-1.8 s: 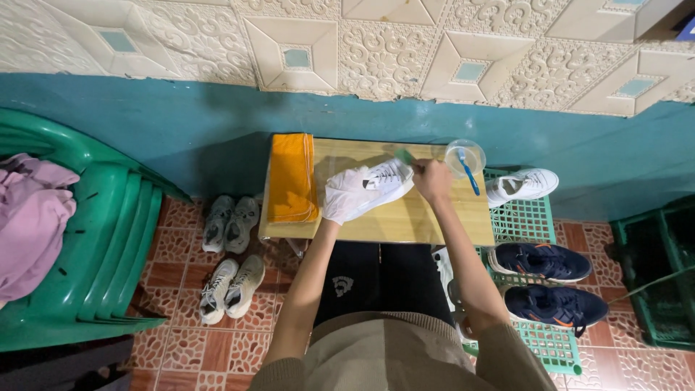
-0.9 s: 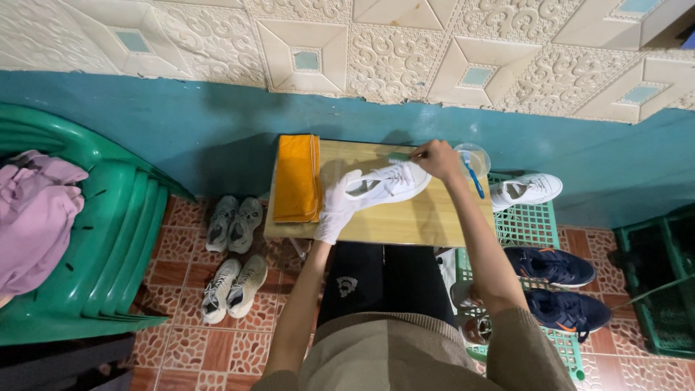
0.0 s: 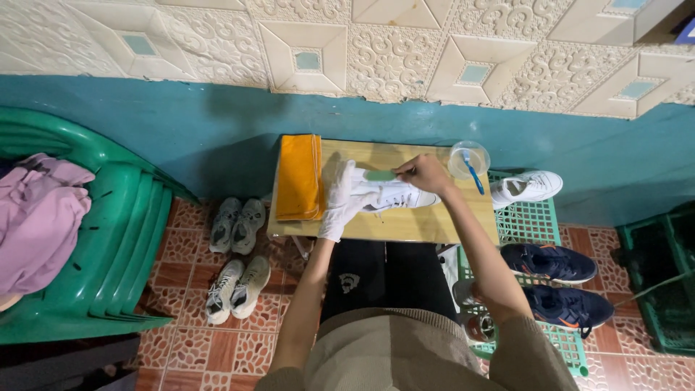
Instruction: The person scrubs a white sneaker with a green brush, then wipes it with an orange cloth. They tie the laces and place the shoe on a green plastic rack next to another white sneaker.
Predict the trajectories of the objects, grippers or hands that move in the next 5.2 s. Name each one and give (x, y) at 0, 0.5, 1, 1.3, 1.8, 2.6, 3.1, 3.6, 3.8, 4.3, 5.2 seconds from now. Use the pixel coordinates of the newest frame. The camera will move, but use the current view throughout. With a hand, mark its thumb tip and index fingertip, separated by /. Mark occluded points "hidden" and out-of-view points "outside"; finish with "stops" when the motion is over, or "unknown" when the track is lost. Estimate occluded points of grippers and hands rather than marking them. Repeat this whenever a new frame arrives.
green scrub brush: (382, 175) (376, 174) (391, 178) (361, 175) (401, 183) (395, 181) (416, 179) (430, 185) (437, 186) (436, 187) (413, 170)
left hand: (378, 190)/(351, 152) (381, 205)/(348, 163) (381, 211)/(351, 168) (383, 209)/(341, 172) (382, 214)/(353, 171) (377, 213)/(353, 169) (381, 211)/(352, 171) (383, 211)/(351, 172) (383, 212)/(352, 173) (383, 211)/(351, 173) (387, 198)/(347, 176)
right hand: (398, 180)/(391, 173) (390, 177)/(384, 170) (405, 179)/(400, 173) (375, 178)/(370, 173) (414, 181)/(408, 177) (409, 180)/(402, 176) (431, 179)/(424, 175) (444, 182)/(438, 176) (451, 181)/(446, 175) (450, 185)/(443, 178) (417, 188)/(419, 180)

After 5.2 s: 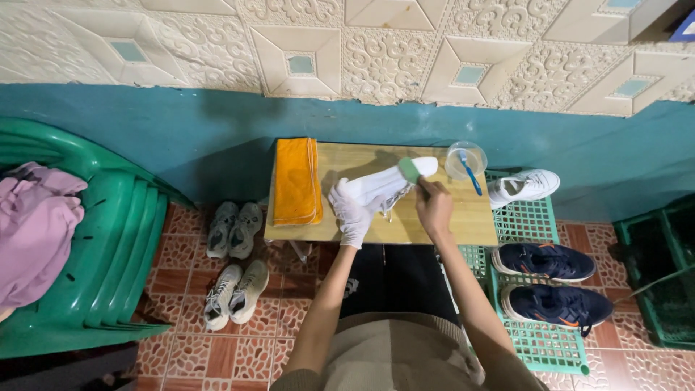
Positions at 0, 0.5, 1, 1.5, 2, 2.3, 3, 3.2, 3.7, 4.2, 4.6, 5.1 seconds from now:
green scrub brush: (409, 171) (408, 169) (420, 164) (425, 162) (431, 160) (416, 159) (373, 177) (357, 185) (353, 186) (355, 191) (356, 191) (365, 188)
right hand: (414, 188)/(416, 180) (412, 187)/(415, 178) (423, 180)/(425, 174) (426, 177)/(426, 172) (432, 174)/(432, 170) (419, 175)/(418, 169) (381, 193)/(378, 184) (372, 200)/(367, 193) (372, 186)/(367, 189) (369, 185)/(367, 189) (373, 188)/(367, 189) (382, 188)/(381, 191)

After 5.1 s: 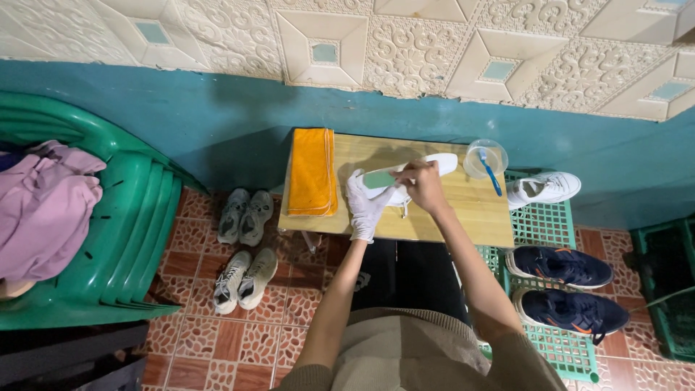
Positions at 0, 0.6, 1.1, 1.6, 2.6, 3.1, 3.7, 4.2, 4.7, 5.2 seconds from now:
white sneaker: (400, 182) (399, 182) (399, 182) (398, 183) (400, 181) (400, 178) (402, 168) (403, 169) (403, 170) (399, 173)
green scrub brush: (380, 179) (393, 168) (398, 166) (390, 169) (385, 171) (388, 165) (381, 173) (381, 176) (390, 169) (387, 166)
right hand: (398, 181)/(396, 184) (410, 173)/(406, 172) (417, 170)/(411, 168) (407, 170)/(404, 169) (403, 172)/(398, 171) (407, 172)/(403, 170) (402, 179)/(397, 176) (399, 183)/(394, 182) (410, 175)/(403, 170) (407, 174)/(400, 170)

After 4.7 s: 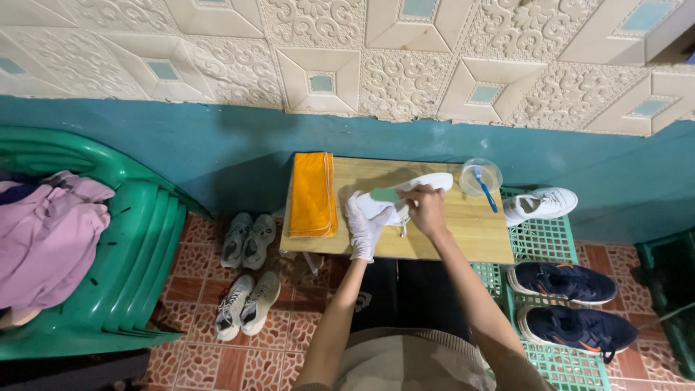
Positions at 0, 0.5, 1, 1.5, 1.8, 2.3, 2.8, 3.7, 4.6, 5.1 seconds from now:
green scrub brush: (387, 195) (383, 192) (387, 187) (381, 193) (388, 187) (385, 188) (379, 192) (373, 198) (386, 192) (425, 181)
right hand: (406, 201)/(399, 196) (403, 200)/(396, 196) (407, 194)/(400, 189) (399, 202)/(393, 196) (407, 195)/(401, 190) (405, 197)/(398, 191) (398, 201)/(392, 197) (394, 206)/(387, 198) (399, 208)/(393, 198) (439, 195)/(433, 185)

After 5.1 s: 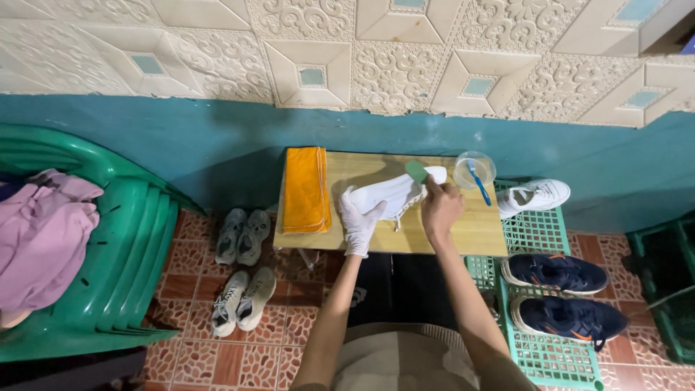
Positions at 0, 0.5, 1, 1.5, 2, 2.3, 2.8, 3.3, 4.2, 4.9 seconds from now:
green scrub brush: (418, 173) (422, 171) (422, 171) (409, 175) (409, 176) (444, 171) (448, 187) (444, 190) (391, 178) (418, 159)
left hand: (386, 205)/(352, 186) (386, 206)/(352, 186) (385, 205)/(351, 187) (384, 204)/(350, 186) (384, 203)/(370, 183) (414, 209)/(408, 180) (424, 188)/(442, 166) (433, 186)/(424, 155) (396, 211)/(380, 188) (393, 209)/(386, 176)
right hand: (432, 186)/(426, 176) (434, 188)/(430, 178) (431, 189)/(428, 178) (419, 191)/(416, 181) (421, 193)/(419, 181) (447, 188)/(449, 178) (452, 205)/(454, 196) (449, 207)/(450, 198) (410, 196)/(400, 183) (432, 181)/(425, 164)

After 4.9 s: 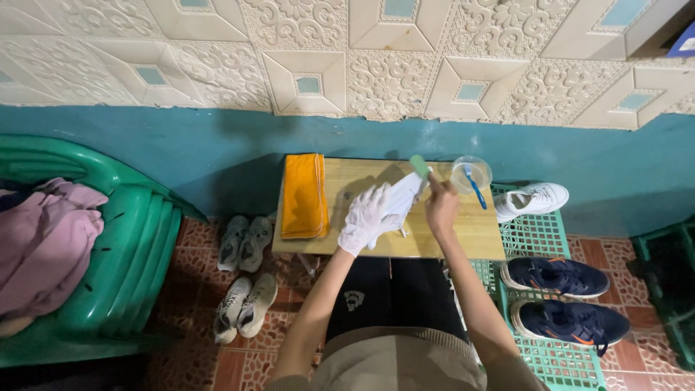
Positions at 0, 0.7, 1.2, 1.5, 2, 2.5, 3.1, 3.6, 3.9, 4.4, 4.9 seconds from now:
green scrub brush: (420, 167) (427, 167) (427, 162) (403, 172) (412, 161) (428, 156) (432, 159) (425, 156) (411, 161) (417, 161) (424, 157)
left hand: (396, 218)/(388, 185) (387, 214)/(389, 195) (396, 209)/(393, 195) (391, 215)/(391, 199) (395, 221)/(390, 193) (393, 218)/(390, 192) (398, 212)/(387, 188) (391, 216)/(391, 189) (394, 212)/(387, 187) (409, 225)/(387, 190) (395, 219)/(384, 188)
right hand: (435, 189)/(427, 173) (437, 188)/(435, 173) (438, 185)/(434, 168) (417, 196)/(410, 177) (426, 181)/(418, 167) (441, 175)/(434, 161) (443, 179)/(437, 165) (439, 175)/(433, 163) (426, 182)/(418, 167) (431, 184)/(423, 168) (437, 179)/(429, 165)

